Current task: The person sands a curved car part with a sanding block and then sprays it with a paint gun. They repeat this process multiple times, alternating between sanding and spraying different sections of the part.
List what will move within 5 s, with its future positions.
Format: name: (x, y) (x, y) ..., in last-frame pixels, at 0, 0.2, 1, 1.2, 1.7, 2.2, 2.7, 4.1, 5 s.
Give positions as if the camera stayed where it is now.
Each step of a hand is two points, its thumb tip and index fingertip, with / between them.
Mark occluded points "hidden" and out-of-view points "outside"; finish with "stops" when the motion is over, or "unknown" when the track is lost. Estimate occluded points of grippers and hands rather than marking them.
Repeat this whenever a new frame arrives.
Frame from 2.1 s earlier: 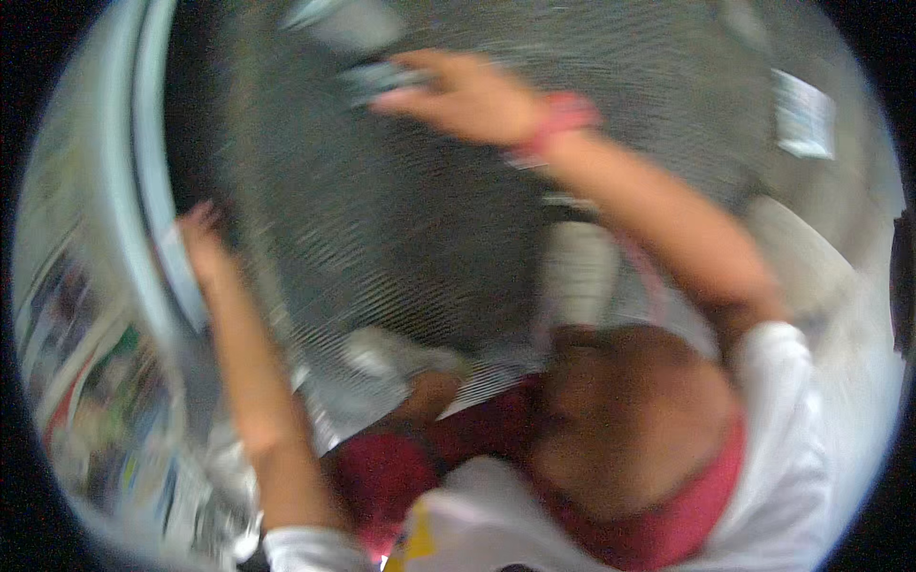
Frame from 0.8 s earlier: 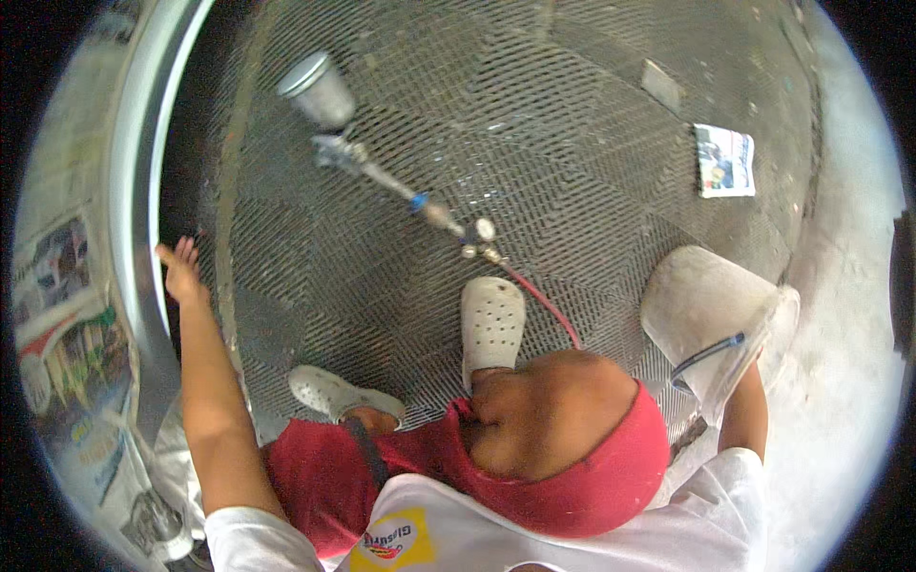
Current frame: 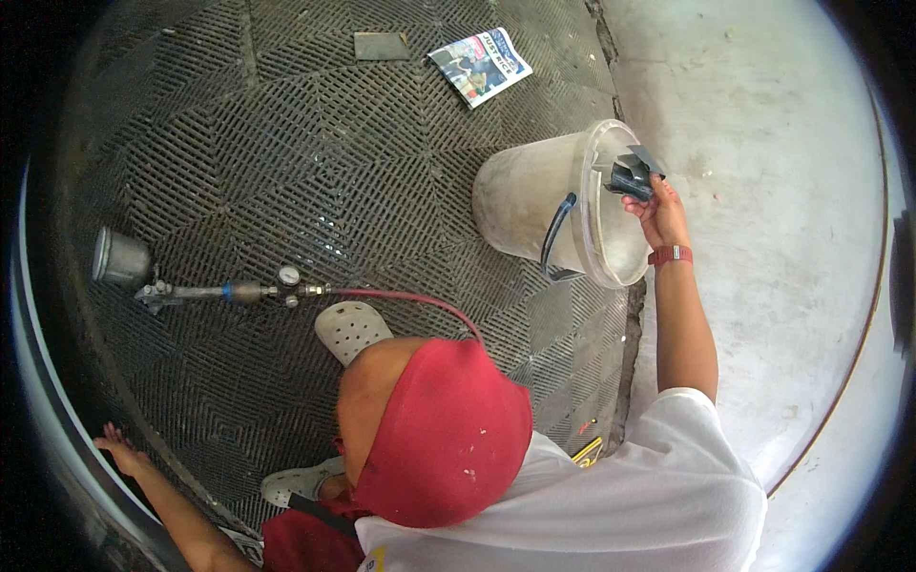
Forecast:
dark sandpaper-wrapped sanding block: (633, 174) (621, 161) (254, 331) (178, 380) (137, 400) (112, 407) (101, 410) (92, 393) (110, 435)
left hand: (95, 438)/(105, 422) (100, 440)/(108, 426) (88, 400)/(102, 395) (92, 419)/(107, 411) (199, 512)/(188, 503) (218, 536)/(178, 512) (223, 552)/(179, 526) (220, 548)/(173, 521) unknown

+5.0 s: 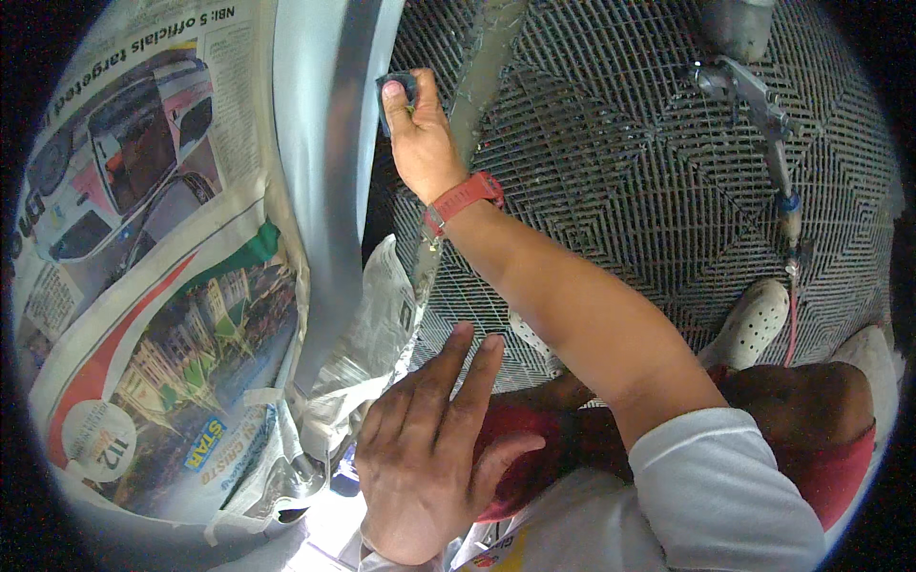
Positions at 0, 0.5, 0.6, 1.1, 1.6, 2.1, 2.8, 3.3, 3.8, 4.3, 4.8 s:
dark sandpaper-wrapped sanding block: (396, 97) (403, 98) (417, 50) (422, 39) (408, 78) (426, 24) (413, 116) (373, 205) (458, 97) (436, 72) (411, 77)
right hand: (388, 86)/(399, 88) (393, 74)/(422, 57) (400, 47)/(421, 38) (404, 39)/(425, 28) (397, 59)/(427, 41) (406, 25)/(433, 18) (406, 121)/(420, 101) (367, 212)/(373, 194) (441, 114)/(453, 64) (429, 75)/(431, 59) (396, 60)/(399, 63)

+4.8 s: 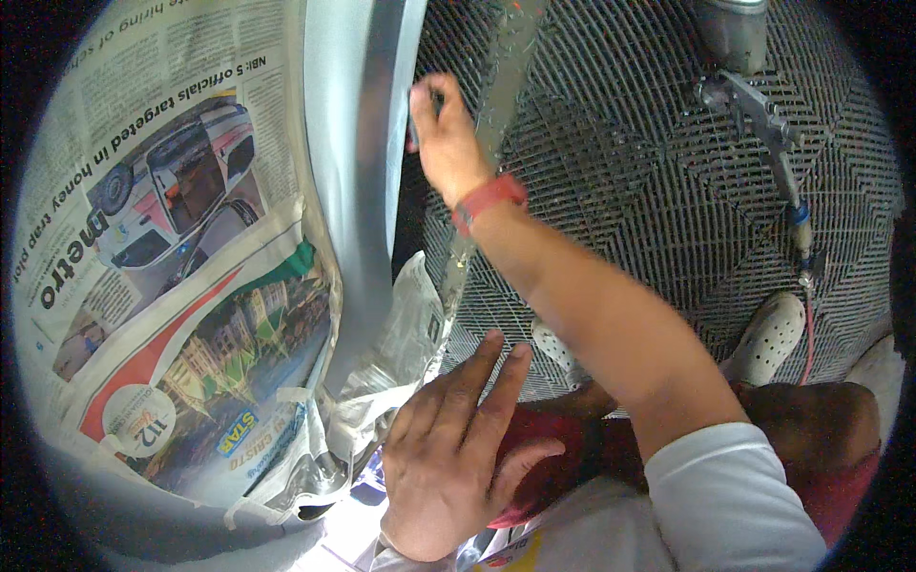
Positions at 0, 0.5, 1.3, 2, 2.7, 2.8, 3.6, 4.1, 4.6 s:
dark sandpaper-wrapped sanding block: (428, 109) (424, 143) (429, 139) (422, 137) (425, 134) (424, 134) (431, 64) (441, 13) (424, 133)
left hand: (556, 448)/(518, 352) (555, 452)/(517, 355) (554, 454)/(518, 357) (554, 459)/(519, 364) (555, 462)/(518, 370) (554, 463)/(518, 372) (562, 458)/(521, 369) (547, 463)/(516, 373) (579, 463)/(544, 378)
right hand: (412, 94)/(417, 95) (409, 121)/(408, 126) (411, 117)/(413, 120) (393, 123)/(412, 116) (416, 101)/(403, 108) (411, 106)/(399, 113) (426, 34)/(417, 44) outside (410, 104)/(422, 110)

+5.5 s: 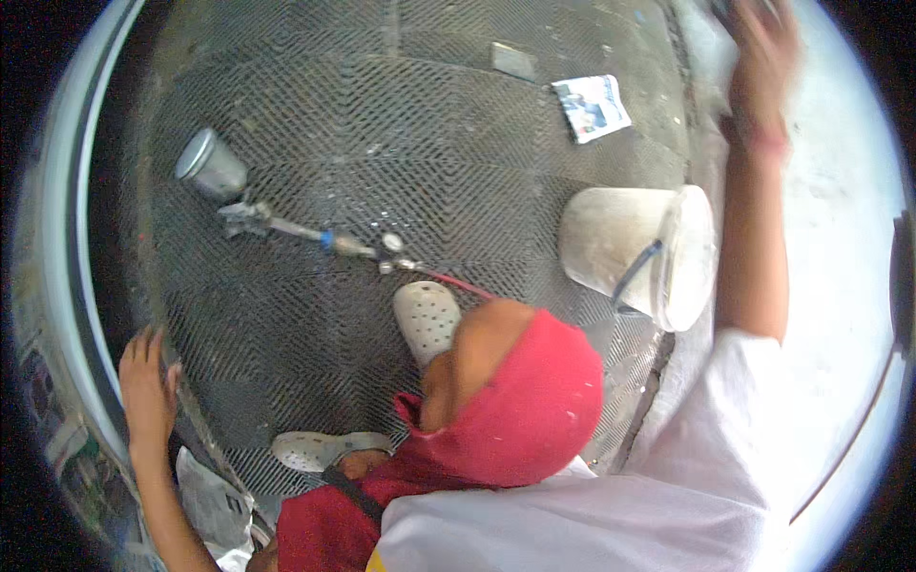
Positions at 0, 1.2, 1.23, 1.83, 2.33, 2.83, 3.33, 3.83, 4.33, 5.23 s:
metal paint spray gun with red hose: hidden (294, 195) (292, 197) (260, 165) (131, 276) (131, 336) (138, 300) (123, 281) (127, 247) (139, 344)
left hand: (170, 377)/(154, 334) (150, 178)/(154, 132) (150, 182)/(154, 136) (159, 220)/(141, 190) (174, 332)/(151, 308) (208, 423)/(193, 408) (339, 520)/(341, 505) (227, 567)/(221, 531) (163, 280)/(145, 221) (182, 341)/(134, 355)
right hand: outside (299, 222)/(294, 191) (298, 221)/(292, 191) (264, 172)/(267, 179) (85, 237)/(128, 274) (105, 330)/(135, 334) (118, 293)/(146, 306) (101, 265)/(126, 283) (111, 229)/(129, 248) (120, 328)/(145, 339)

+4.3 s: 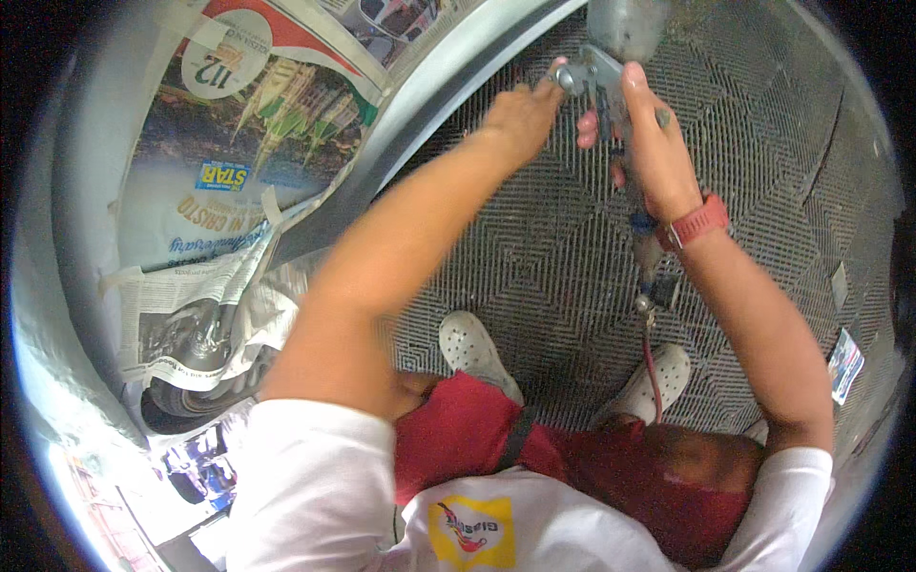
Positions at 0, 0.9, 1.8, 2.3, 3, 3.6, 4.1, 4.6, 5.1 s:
metal paint spray gun with red hose: (607, 86) (547, 142) (551, 163) (542, 166) (537, 178) (559, 170) (583, 186) (611, 172) (609, 168)
left hand: (527, 127)/(556, 78) (474, 176)/(427, 138) (427, 164)/(416, 178) (358, 224)/(396, 204) (362, 202)/(410, 175) (368, 215)/(406, 188) (380, 173)/(427, 130) (420, 127)/(455, 105) (439, 111)/(465, 106)
right hand: (631, 67)/(585, 85) (572, 117)/(531, 144) (570, 140)/(537, 159) (563, 141)/(531, 161) (552, 152)/(527, 187) (570, 145)/(546, 177) (591, 124)/(566, 176) (622, 104)/(595, 162) (620, 99)/(593, 163)

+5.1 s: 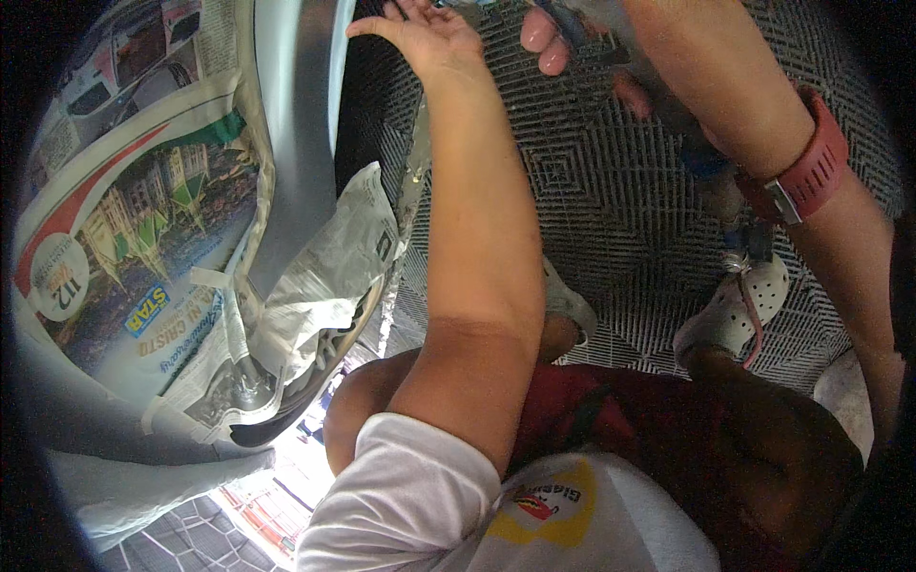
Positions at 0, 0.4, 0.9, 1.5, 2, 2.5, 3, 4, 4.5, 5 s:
metal paint spray gun with red hose: (580, 14) (576, 27) (580, 27) (586, 22) (589, 23) (585, 28) (584, 34) outside outside outside
left hand: (345, 32)/(392, 1) (332, 104)/(367, 78) (330, 118)/(371, 74) (334, 74)/(380, 33) (337, 53)/(381, 27) (330, 88)/(374, 57) (331, 56)/(378, 24) outside (346, 43)/(376, 40) outside
right hand: outside/(549, 12) outside outside/(547, 20) outside/(551, 26) outside/(554, 22) outside/(552, 24) outside/(556, 33) unknown

